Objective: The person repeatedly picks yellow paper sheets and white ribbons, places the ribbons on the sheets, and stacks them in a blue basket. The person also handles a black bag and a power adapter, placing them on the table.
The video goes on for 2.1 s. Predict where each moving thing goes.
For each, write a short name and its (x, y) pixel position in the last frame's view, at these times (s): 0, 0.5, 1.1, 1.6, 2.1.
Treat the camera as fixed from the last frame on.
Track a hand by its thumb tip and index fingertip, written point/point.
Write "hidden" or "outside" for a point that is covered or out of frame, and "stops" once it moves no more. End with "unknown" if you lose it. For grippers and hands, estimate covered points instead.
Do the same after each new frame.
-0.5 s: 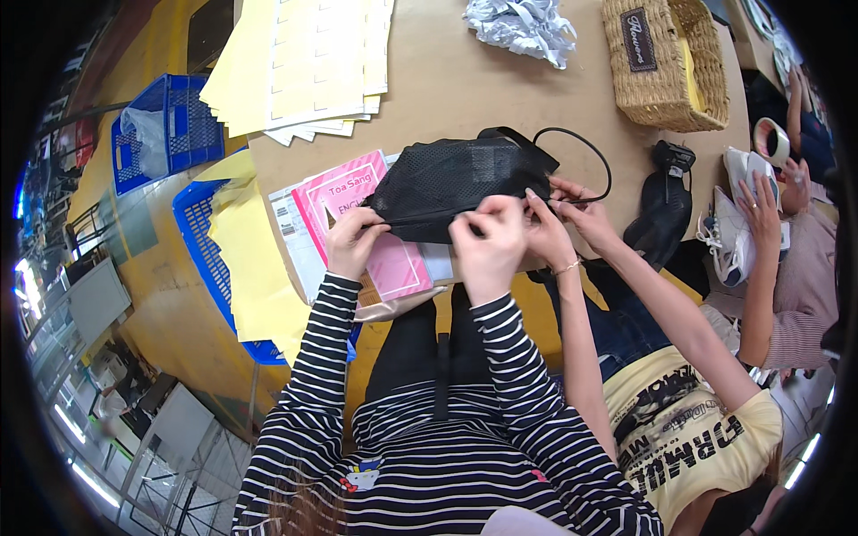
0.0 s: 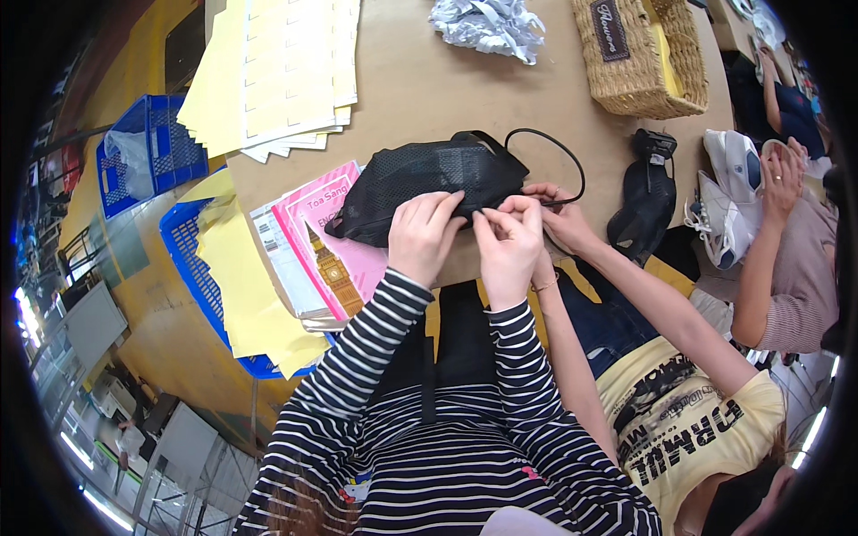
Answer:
black mesh zippered bag: (426, 185) (432, 184) (423, 186) (416, 210) (416, 210)
left hand: (456, 222)/(455, 199) (428, 210)/(428, 203) (383, 238)/(385, 212) unknown
right hand: (478, 218)/(485, 215) (521, 218)/(528, 217) (442, 227)/(441, 198) (499, 374)/(495, 366) (482, 403)/(481, 388)

